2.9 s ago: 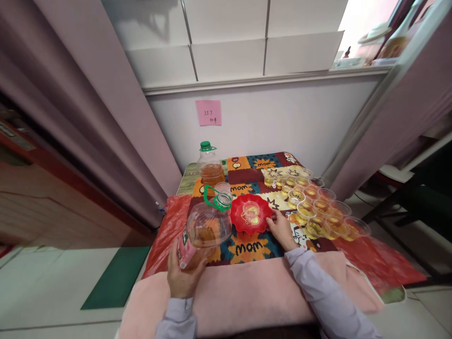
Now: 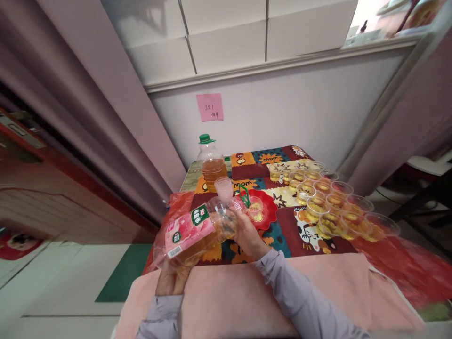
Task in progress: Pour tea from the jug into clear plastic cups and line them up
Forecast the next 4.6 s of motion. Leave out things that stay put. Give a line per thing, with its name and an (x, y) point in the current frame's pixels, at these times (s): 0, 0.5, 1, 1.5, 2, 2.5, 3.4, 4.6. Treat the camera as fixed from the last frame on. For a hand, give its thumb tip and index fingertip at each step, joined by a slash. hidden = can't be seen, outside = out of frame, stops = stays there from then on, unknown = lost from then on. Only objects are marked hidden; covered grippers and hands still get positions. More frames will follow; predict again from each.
left hand: (172, 243)/(174, 230) (167, 248)/(172, 233) (166, 248)/(174, 230) (166, 251)/(173, 229) stops

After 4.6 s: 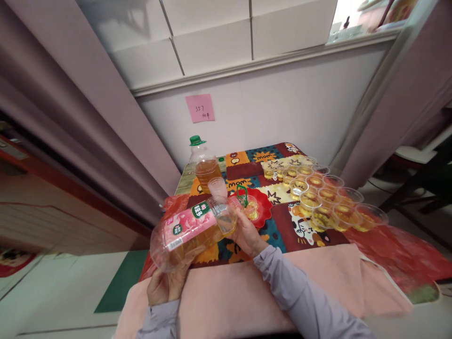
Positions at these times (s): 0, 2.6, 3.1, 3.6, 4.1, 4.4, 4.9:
clear tea jug with pink label and green handle: (194, 231) (193, 231) (194, 233) (198, 233) (192, 233) (189, 233) (183, 233)
right hand: (234, 207)/(224, 210) (234, 207)/(222, 209) (233, 208)/(222, 210) (226, 218)/(224, 207) (210, 222)/(211, 209) (200, 233)/(203, 214) (241, 201)/(241, 192)

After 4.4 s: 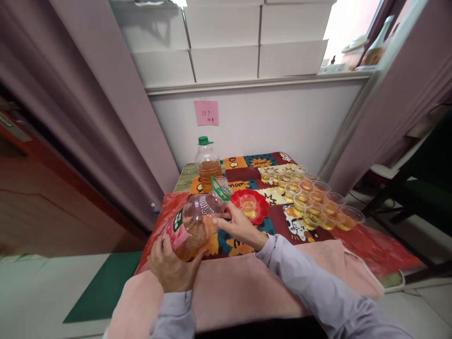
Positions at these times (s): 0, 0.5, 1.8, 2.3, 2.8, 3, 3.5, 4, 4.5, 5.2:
clear tea jug with pink label and green handle: (196, 223) (186, 225) (185, 226) (185, 225) (184, 225) (183, 226) (185, 225) (185, 225) (188, 223) (191, 224)
clear plastic cup: (248, 204) (247, 205) (268, 174) stops
clear plastic cup: hidden hidden hidden hidden hidden (220, 184) (220, 186) (218, 172) (246, 205) (248, 204)
left hand: (201, 245)/(170, 232) (197, 241)/(158, 235) stops
right hand: (210, 219)/(211, 205) (243, 198)/(243, 190) (267, 178)/(271, 162) (268, 181)/(273, 170) (260, 176)/(264, 167) (234, 182)/(233, 180) (224, 187)/(222, 189) (221, 175)/(221, 176) (249, 208)/(248, 209) (263, 212)/(262, 206)

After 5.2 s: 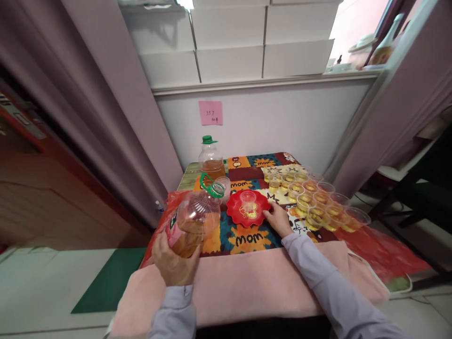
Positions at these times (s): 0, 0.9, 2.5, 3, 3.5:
clear tea jug with pink label and green handle: (194, 221) (195, 220) (203, 221) (199, 222) (195, 224)
left hand: (200, 239)/(163, 229) (201, 240)/(165, 230) (172, 240)/(166, 237) (165, 232)/(168, 223) (172, 242)/(165, 228)
right hand: (265, 211)/(265, 205) (243, 209)/(249, 192) (227, 203)/(225, 198) (231, 201)/(227, 199) (234, 198)/(224, 197)

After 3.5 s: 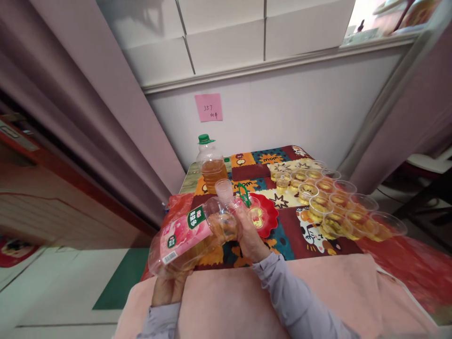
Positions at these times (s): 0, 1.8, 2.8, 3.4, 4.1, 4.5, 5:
left hand: (171, 254)/(165, 238) (164, 256)/(159, 236) (163, 255)/(166, 234) (163, 257)/(164, 233) (164, 260)/(161, 236) (163, 259)/(160, 237) (161, 254)/(163, 235)

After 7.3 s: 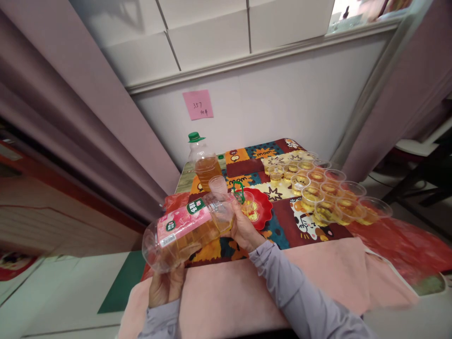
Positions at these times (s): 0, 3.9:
clear tea jug with pink label and green handle: (189, 229) (159, 240)
left hand: (160, 254)/(161, 233) (186, 252)/(138, 257)
right hand: (233, 197)/(215, 205) (230, 183)/(230, 182)

